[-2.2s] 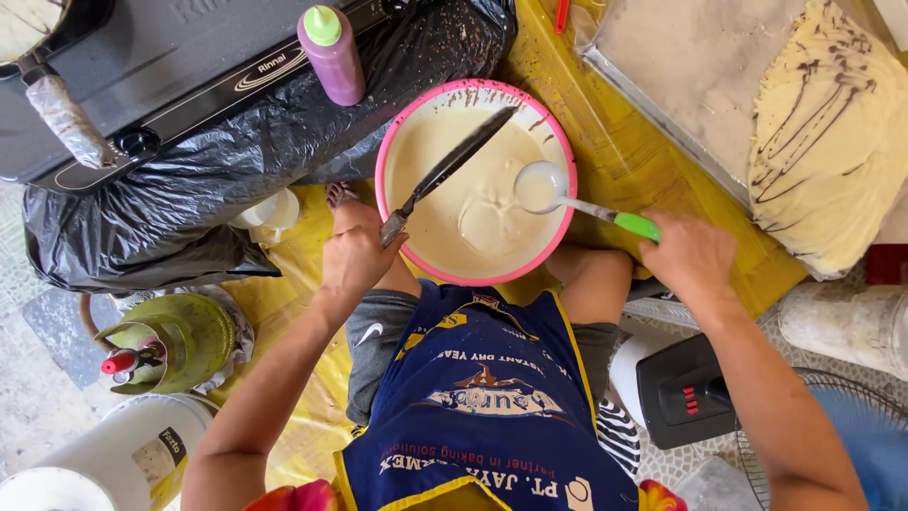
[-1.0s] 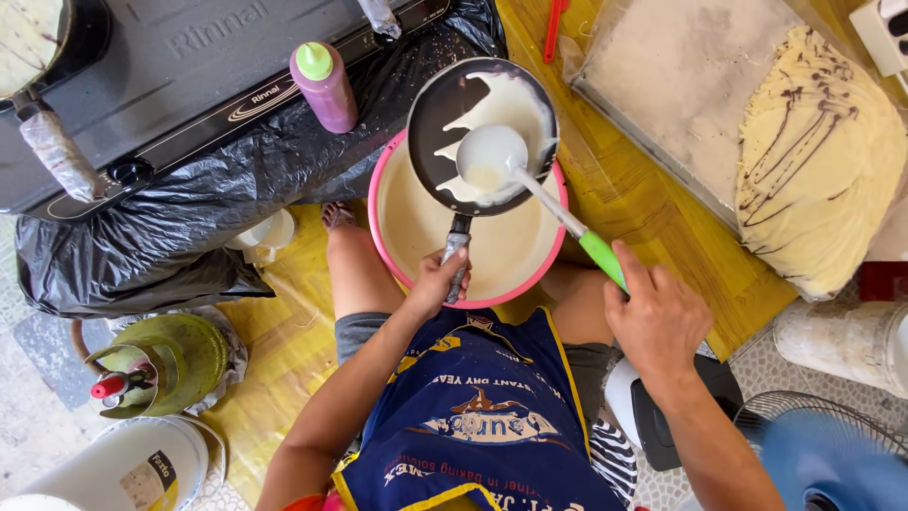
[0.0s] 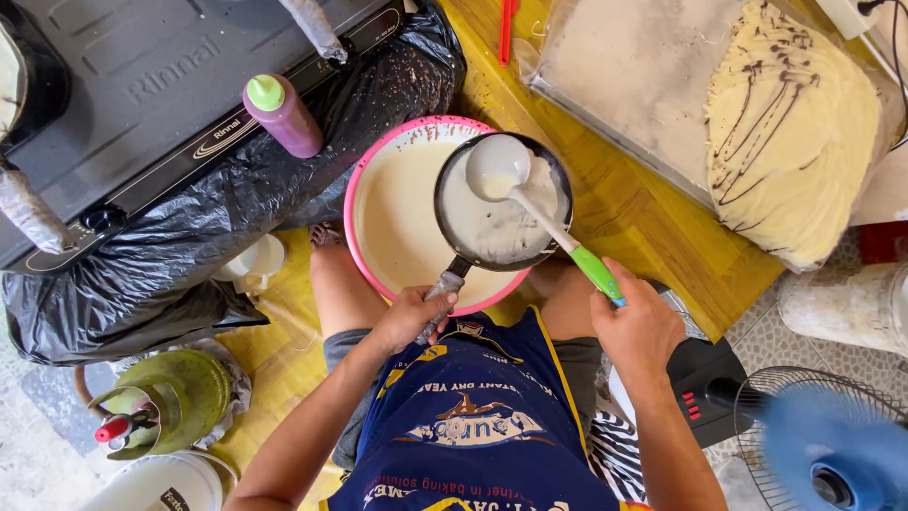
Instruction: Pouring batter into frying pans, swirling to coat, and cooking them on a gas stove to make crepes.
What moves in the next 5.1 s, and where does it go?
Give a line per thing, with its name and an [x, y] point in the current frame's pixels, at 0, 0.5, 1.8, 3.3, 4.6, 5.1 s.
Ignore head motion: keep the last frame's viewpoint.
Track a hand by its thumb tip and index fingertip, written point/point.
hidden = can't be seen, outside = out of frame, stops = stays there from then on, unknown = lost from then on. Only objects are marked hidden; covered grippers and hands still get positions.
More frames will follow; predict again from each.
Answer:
small frying pan with wrapped handle: [504, 203] [505, 218] [457, 204] [12, 48] hidden outside
small frying pan with wrapped handle: [11, 82] [11, 82] [11, 82] outside [818, 119] [234, 93]
ladle with green handle: [542, 219] [541, 204] [504, 277] [526, 293] stops
left hand: [458, 295]/[451, 312] [448, 303]/[444, 324] [384, 279]/[357, 285] [74, 184]/[98, 207] [279, 268]/[317, 282] [423, 288]/[395, 246]
right hand: [603, 291]/[610, 263] [586, 275]/[597, 250] [541, 309]/[530, 293] [100, 52]/[58, 40] [775, 247]/[832, 216] [414, 238]/[371, 272]

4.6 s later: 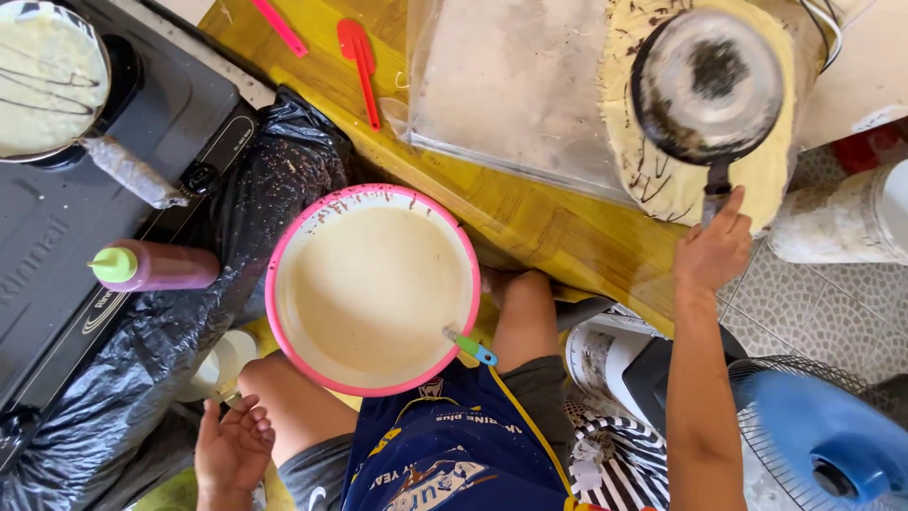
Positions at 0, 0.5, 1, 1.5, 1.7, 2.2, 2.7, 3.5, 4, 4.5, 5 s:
small frying pan with wrapped handle: [707, 88] [46, 297] [86, 339] [109, 364] [108, 355] outside [125, 399] [343, 328] [57, 362] [93, 344] outside
purple squeeze bottle with green cap: [156, 265] [156, 265] [156, 265] [156, 265] [156, 265] [156, 265] [184, 285] [419, 361] [231, 286] [185, 280] [149, 276]
left hand: [209, 400]/[255, 399] [320, 418]/[285, 376] unknown
right hand: [702, 231]/[743, 192] [302, 363]/[268, 412] [519, 153]/[521, 135] [662, 71]/[674, 71] [667, 50]/[672, 54] [296, 263]/[270, 231] [160, 323]/[142, 244] [399, 406]/[409, 332] [220, 316]/[224, 256] [210, 243]/[190, 228] outside

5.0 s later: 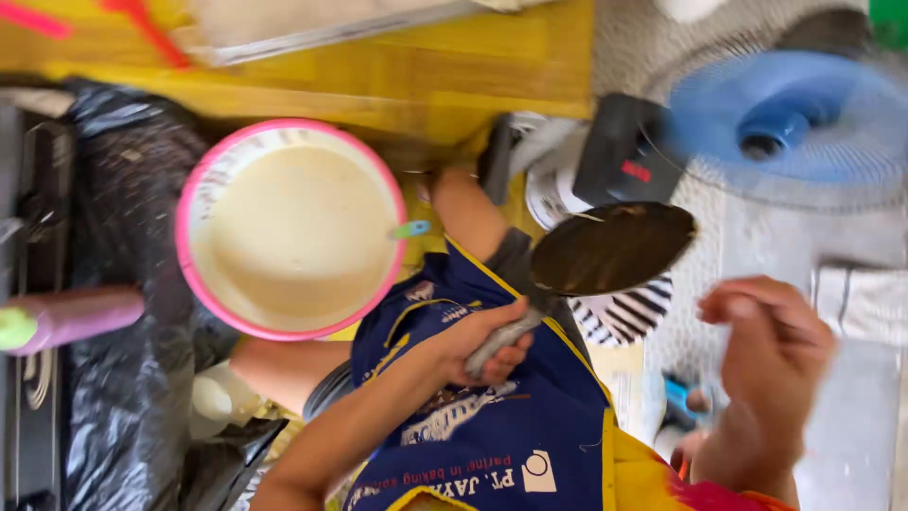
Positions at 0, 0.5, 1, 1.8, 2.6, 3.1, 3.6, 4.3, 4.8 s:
small frying pan with wrapped handle: [613, 248] [657, 257] [652, 248] [391, 170] [223, 322] [229, 270] [189, 266] [258, 242] [277, 216]
ladle with green handle: [409, 230] [409, 230] [409, 230] hidden [362, 188] [323, 217] [251, 184] [308, 195] [356, 133]
left hand: [523, 301]/[523, 345] [603, 297]/[586, 331] [596, 328]/[563, 344] [417, 324]/[412, 329] [326, 390]/[322, 416] [298, 338]/[312, 356] [274, 336]/[312, 340] [305, 289]/[335, 312] [347, 312]/[354, 330]
right hand: [739, 308]/[722, 294] [798, 276]/[788, 271] [669, 216]/[673, 205] [656, 256]/[670, 226] [413, 171]/[406, 164] [418, 196]/[388, 172] [373, 173]/[328, 163] [403, 198]/[371, 174] [447, 159]/[432, 126]

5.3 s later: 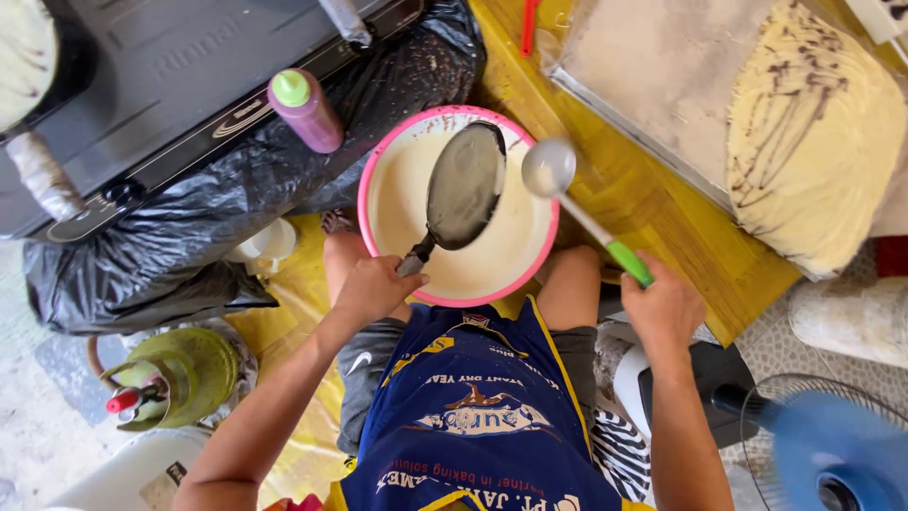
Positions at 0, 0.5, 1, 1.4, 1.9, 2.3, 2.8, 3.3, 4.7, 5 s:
small frying pan with wrapped handle: [465, 185] [457, 219] [453, 197] [436, 185] outside outside outside stops
small frying pan with wrapped handle: [345, 21] [345, 21] [345, 21] [345, 21] outside [603, 26] [848, 157] [870, 115] [398, 219] [482, 228]
ladle with green handle: [582, 216] [508, 274] [513, 283] [536, 290] stops
purple squeeze bottle with green cap: [305, 111] [305, 111] [305, 111] [305, 111] [305, 111] [305, 111] [305, 111] [305, 111] [466, 256] [539, 277]
left hand: [424, 278]/[400, 281] [384, 275]/[389, 281] [392, 265]/[391, 271] [424, 277]/[405, 289] [381, 66]/[392, 95] outside/[347, 7] [402, 106]/[457, 136] [524, 242]/[522, 229] [383, 329]/[384, 341] [449, 325]/[445, 338]
right hand: [626, 276]/[640, 255] [540, 299]/[531, 286] [515, 301]/[505, 276] [410, 39]/[420, 14] outside [658, 175]/[619, 146] [773, 272]/[819, 247] [780, 243]/[842, 230] [460, 290]/[457, 227] [535, 304]/[539, 248]

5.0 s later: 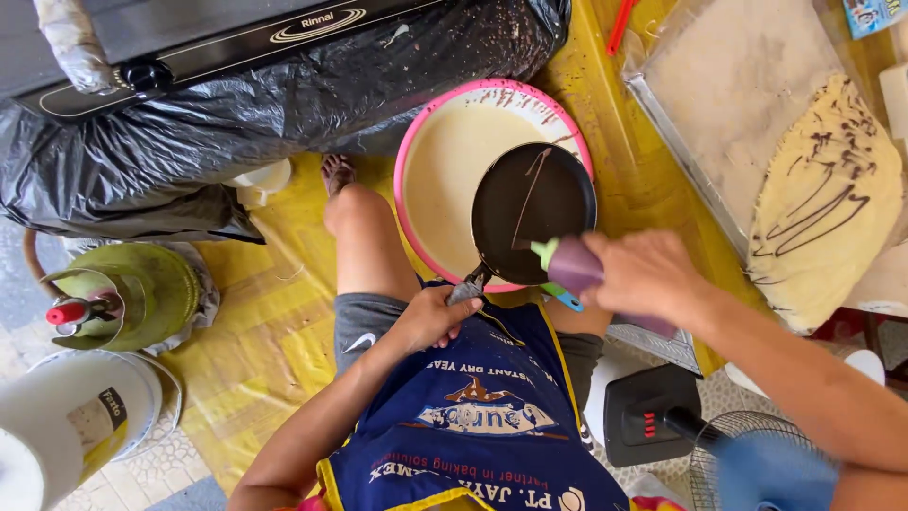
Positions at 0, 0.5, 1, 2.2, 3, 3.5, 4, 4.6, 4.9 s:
small frying pan with wrapped handle: [533, 213] [477, 129] [226, 70] [491, 163] [499, 141] [560, 160] [564, 192] [517, 176] [553, 191]
ladle with green handle: [562, 295] [562, 295] hidden [585, 231] [599, 163] [583, 199] [625, 195] [593, 232] [547, 260]
purple squeeze bottle with green cap: [593, 277] [636, 140] [399, 36] [392, 43] stops
left hand: [480, 304]/[469, 315] [424, 257]/[420, 268] [219, 266]/[261, 298] [424, 233]/[396, 227] [443, 239]/[446, 265] [501, 228]/[491, 257] [485, 268]/[467, 281] [443, 241]/[413, 238] [445, 256]/[422, 245]
right hand: [582, 302]/[590, 248] [617, 152]/[656, 102] [370, 80]/[440, 1] [649, 285]/[645, 258] [666, 258]/[667, 223] [654, 281]/[645, 254] [649, 286]/[668, 255] [630, 300]/[638, 274] [585, 303]/[571, 282]

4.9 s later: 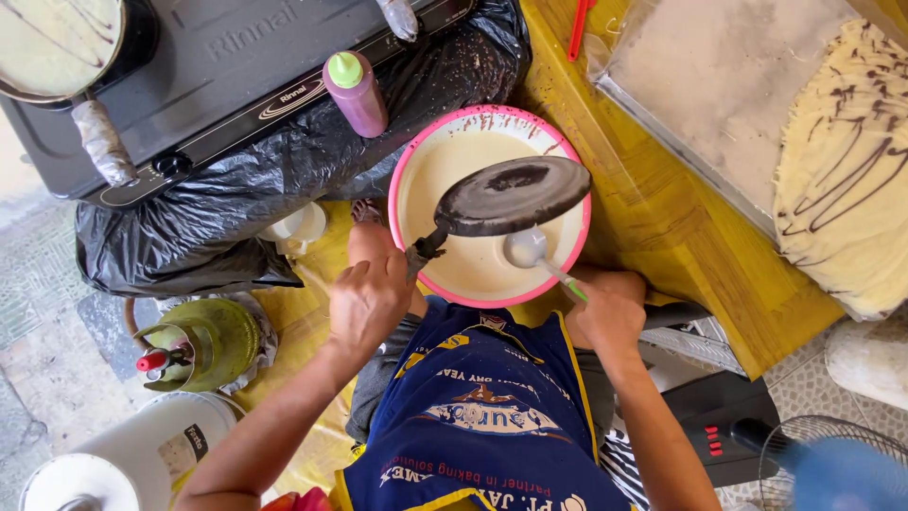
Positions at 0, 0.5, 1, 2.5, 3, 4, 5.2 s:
small frying pan with wrapped handle: [54, 40] [54, 40] [54, 40] [728, 186] [887, 191] [213, 210] [469, 208]
small frying pan with wrapped handle: [512, 196] [488, 197] [482, 182] [122, 174] stops
ladle with green handle: [548, 265] [534, 275] hidden [570, 288] stops
purple squeeze bottle with green cap: [355, 94] [355, 94] [355, 94] [355, 94] [355, 94] [355, 94] [564, 265]
left hand: [420, 271]/[395, 263] [409, 261]/[406, 256] [430, 262]/[414, 272] [124, 202]/[182, 205] [303, 252]/[339, 277] [318, 339]/[304, 336] [460, 314]/[454, 319]
right hand: [587, 304]/[573, 284] [563, 301]/[549, 283] [322, 229]/[327, 236] [696, 335]/[672, 294] [791, 308]/[866, 291] [375, 145]/[425, 83] [526, 280]/[562, 242]

